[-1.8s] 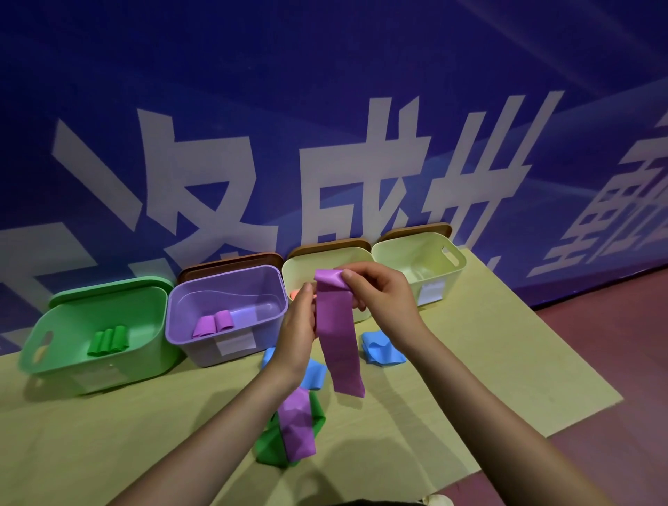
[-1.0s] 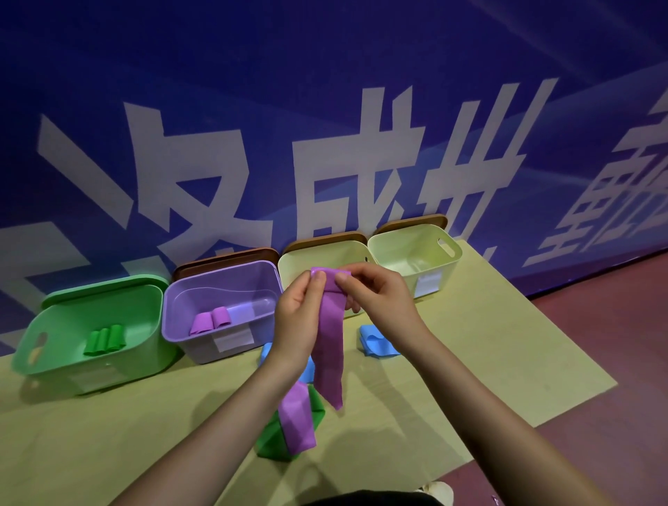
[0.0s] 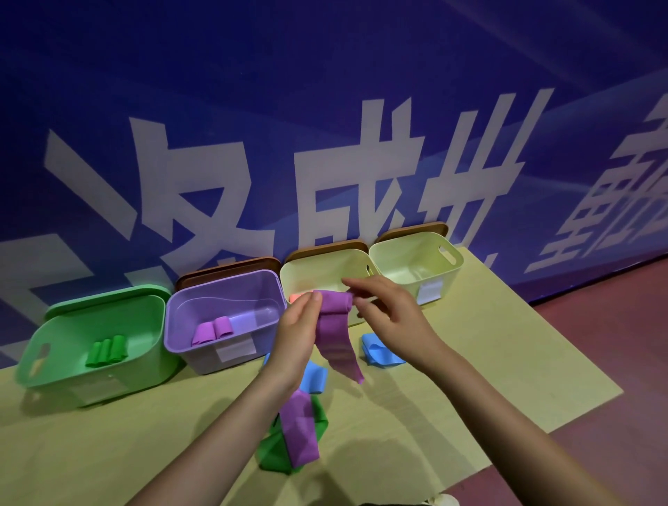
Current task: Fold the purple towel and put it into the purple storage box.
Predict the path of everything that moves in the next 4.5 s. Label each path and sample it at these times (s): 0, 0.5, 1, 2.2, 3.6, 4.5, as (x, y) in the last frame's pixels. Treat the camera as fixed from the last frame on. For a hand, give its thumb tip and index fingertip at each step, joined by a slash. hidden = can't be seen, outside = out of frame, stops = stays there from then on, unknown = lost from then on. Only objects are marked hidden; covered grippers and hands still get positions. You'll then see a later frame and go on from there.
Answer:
purple towel strip: (334, 329) (353, 346) (341, 343) (342, 339) (337, 351) (328, 349)
left hand: (317, 292)/(336, 297) (334, 295)/(349, 297) (334, 291)/(348, 301) (340, 296)/(339, 312) (331, 308)/(349, 306) (326, 288)/(350, 306)
right hand: (356, 296)/(340, 280) (355, 291)/(346, 275) (350, 299)/(346, 306) (345, 311)/(351, 311) (354, 310)/(345, 294) (354, 307)/(341, 295)

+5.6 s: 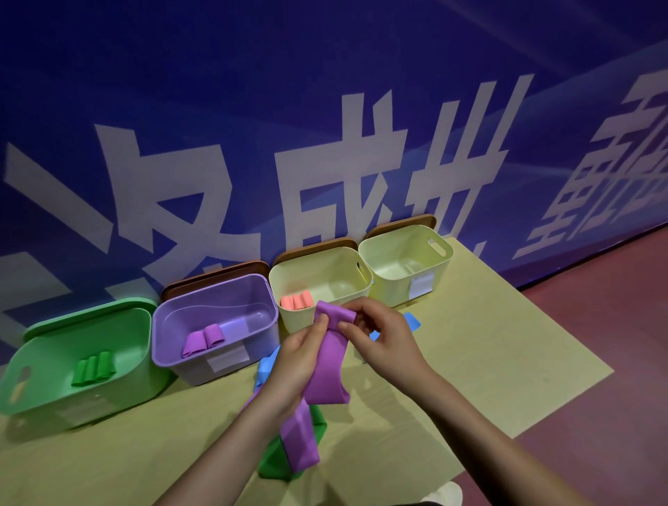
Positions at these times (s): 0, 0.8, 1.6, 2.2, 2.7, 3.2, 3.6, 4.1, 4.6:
purple towel strip: (329, 353) (331, 353) (334, 346) (334, 336) (331, 336) (339, 330) (336, 327) (333, 316) (298, 313)
left hand: (326, 314)/(343, 329) (325, 307)/(345, 319) (335, 308)/(348, 325) (328, 311)/(342, 322) (313, 307)/(335, 328) (331, 306)/(345, 330) (329, 322)/(337, 331) (326, 319)/(342, 325) (289, 311)/(314, 321)
right hand: (340, 322)/(338, 318) (348, 330)/(330, 313) (344, 322)/(338, 324) (341, 318)/(337, 312) (342, 322)/(329, 302) (354, 314)/(339, 294) (364, 319)/(337, 306) (335, 311)/(339, 310) (308, 313)/(300, 300)

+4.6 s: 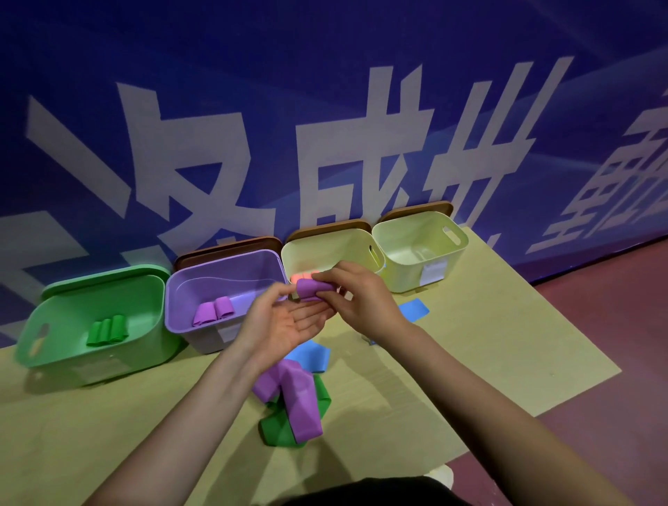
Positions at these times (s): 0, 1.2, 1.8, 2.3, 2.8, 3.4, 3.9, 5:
purple towel strip: (313, 289) (305, 305) (312, 315) (294, 291) (244, 272) (235, 293) stops
left hand: (305, 287)/(329, 299) (299, 305)/(309, 302) (308, 314)/(321, 316) (289, 298)/(298, 293) (192, 283)/(194, 280) (174, 299)/(171, 290) (173, 298)/(173, 287) (178, 295)/(172, 288)
right hand: (323, 290)/(315, 276) (314, 299)/(321, 298) (321, 307)/(318, 289) (296, 293)/(295, 284) (250, 270)/(255, 276) (237, 291)/(243, 298) stops

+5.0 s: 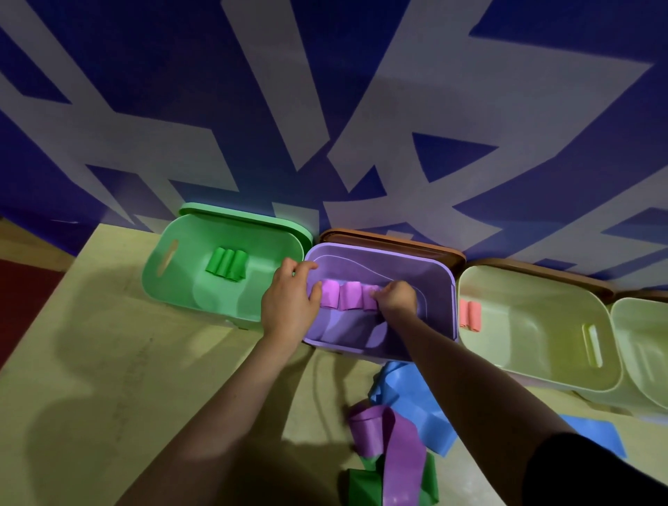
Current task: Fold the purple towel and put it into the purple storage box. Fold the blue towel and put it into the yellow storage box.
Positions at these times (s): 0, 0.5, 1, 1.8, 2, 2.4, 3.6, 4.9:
blue towel strip: (412, 400) (412, 400) (412, 400) (412, 400) (412, 400) (412, 400) (412, 400) (441, 408)
left hand: (316, 281)/(311, 265) (315, 284)/(312, 268) (315, 283)/(311, 268) (314, 284)/(312, 270) (315, 284)/(312, 272) (314, 284)/(311, 271) (395, 422)/(400, 422) (371, 410)/(369, 397)
right hand: (376, 293)/(380, 296) (382, 295)/(384, 297) (393, 286)/(390, 298) (372, 298)/(382, 307) (369, 301)/(380, 308) (367, 301)/(382, 313) (478, 428)/(470, 435) (495, 439)/(497, 449)

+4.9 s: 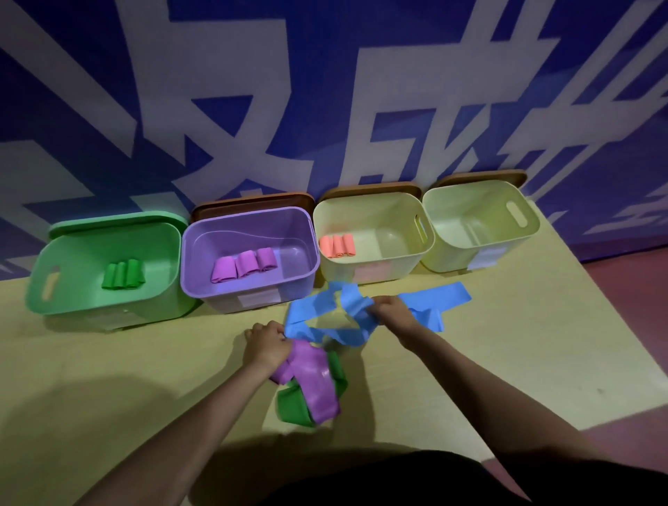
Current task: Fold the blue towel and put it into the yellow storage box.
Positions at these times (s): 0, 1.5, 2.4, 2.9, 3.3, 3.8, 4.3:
blue towel strip: (334, 314) (590, 273) (644, 259) (620, 238) (542, 235) (546, 238) (556, 241)
left hand: (284, 340)/(283, 333) (577, 246)/(584, 247) outside (619, 171)/(626, 173) (490, 156)/(507, 154) (563, 160)/(573, 154) (593, 170)/(615, 167)
right hand: (368, 313)/(367, 317) (635, 236)/(608, 258) outside (645, 231)/(636, 246) (595, 278)/(592, 288) (559, 300)/(561, 308) (551, 295)/(550, 305)

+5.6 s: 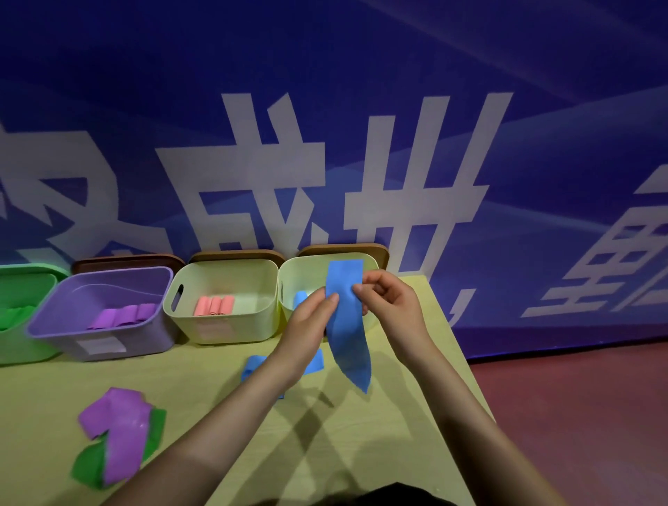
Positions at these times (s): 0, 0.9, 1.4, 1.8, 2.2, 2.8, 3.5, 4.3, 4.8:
blue towel strip: (347, 321) (328, 366) (338, 361) (329, 353) (330, 354) (323, 363) (346, 384) (335, 358) (324, 368)
left hand: (339, 292)/(345, 309) (328, 313)/(344, 320) (338, 309)/(348, 325) (327, 301)/(345, 311) (321, 300)/(340, 306) (320, 319)/(317, 339) (347, 322)/(363, 327) (333, 313)/(316, 337) (327, 312)/(339, 324)
right hand: (355, 286)/(356, 285) (360, 318)/(340, 310) (354, 317)/(346, 303) (344, 305)/(343, 312) (342, 301)/(339, 296) (335, 322)/(330, 326) (359, 335)/(355, 329) (344, 318)/(344, 328) (342, 324)/(336, 318)

